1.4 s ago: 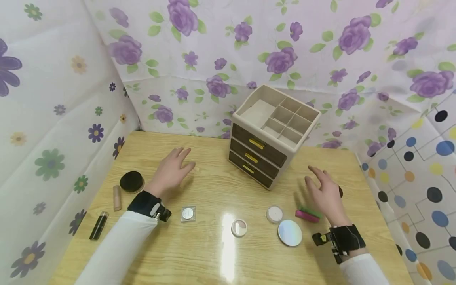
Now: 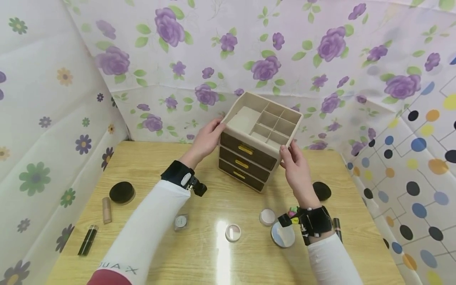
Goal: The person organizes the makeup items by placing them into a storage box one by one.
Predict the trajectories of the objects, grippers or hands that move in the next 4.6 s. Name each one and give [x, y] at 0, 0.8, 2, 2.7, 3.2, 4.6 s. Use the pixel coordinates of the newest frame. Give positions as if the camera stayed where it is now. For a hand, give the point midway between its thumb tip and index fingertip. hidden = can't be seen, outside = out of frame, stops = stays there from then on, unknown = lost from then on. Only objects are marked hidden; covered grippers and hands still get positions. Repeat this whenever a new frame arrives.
beige makeup storage box: [257, 142] [248, 146] [242, 144] stops
smoky clear drawer with gold handle: [247, 152] [245, 161] [242, 159] stops
left hand: [223, 121] [211, 137] [207, 138] stops
right hand: [283, 142] [277, 146] [275, 146] [253, 166] [241, 162] [238, 160]

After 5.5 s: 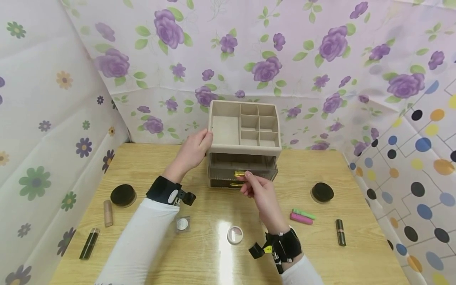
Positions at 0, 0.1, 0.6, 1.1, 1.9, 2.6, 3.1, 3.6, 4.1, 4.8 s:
smoky clear drawer with gold handle: [242, 168] [242, 169] [243, 173] [242, 175] stops
right hand: [239, 175] [240, 176] [239, 185] [239, 192] [239, 197] [239, 198] [242, 202] [275, 203] [311, 187] [310, 187]

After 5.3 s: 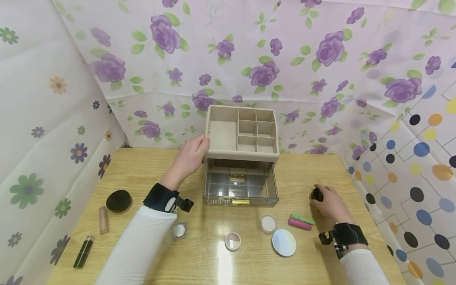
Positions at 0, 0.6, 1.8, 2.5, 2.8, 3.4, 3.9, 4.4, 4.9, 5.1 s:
round black-lidded powder jar: [318, 195] [318, 195] [319, 195] [318, 193] [315, 192] [304, 187] [291, 181] [269, 181] [258, 182] [255, 184]
right hand: [308, 191] [308, 191] [308, 191] [307, 187] [303, 187] [292, 181] [277, 173] [258, 175] [247, 177] [246, 181]

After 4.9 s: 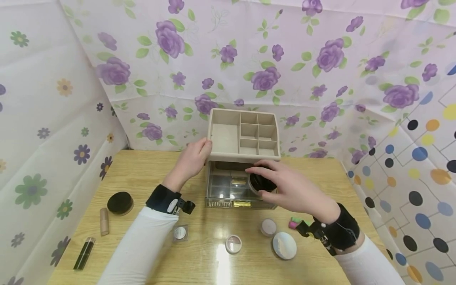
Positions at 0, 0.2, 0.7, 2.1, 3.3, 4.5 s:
right hand: [249, 179] [248, 183] [246, 187] [246, 190] [245, 190] [264, 158]

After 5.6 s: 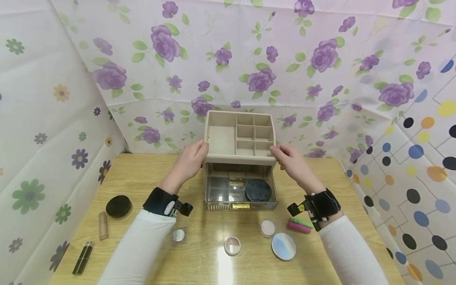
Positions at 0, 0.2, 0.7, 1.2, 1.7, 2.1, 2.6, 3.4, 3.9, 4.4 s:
left hand: [205, 148] [205, 148] [205, 148] [202, 149] [182, 158] [156, 174] [130, 193] [128, 202] stops

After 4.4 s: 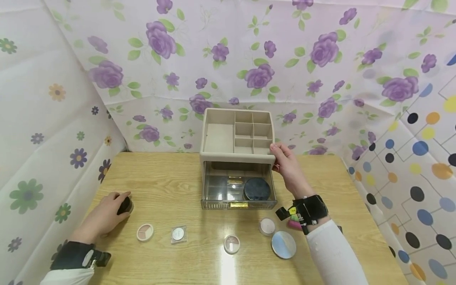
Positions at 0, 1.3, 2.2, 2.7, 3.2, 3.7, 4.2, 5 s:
round black-lidded powder jar: [124, 206] [143, 193] [203, 182] [221, 185] [226, 189] [228, 191] [227, 192] [223, 193]
left hand: [130, 201] [152, 185] [216, 176] [233, 182] [235, 185] [231, 188] [229, 190] [227, 188]

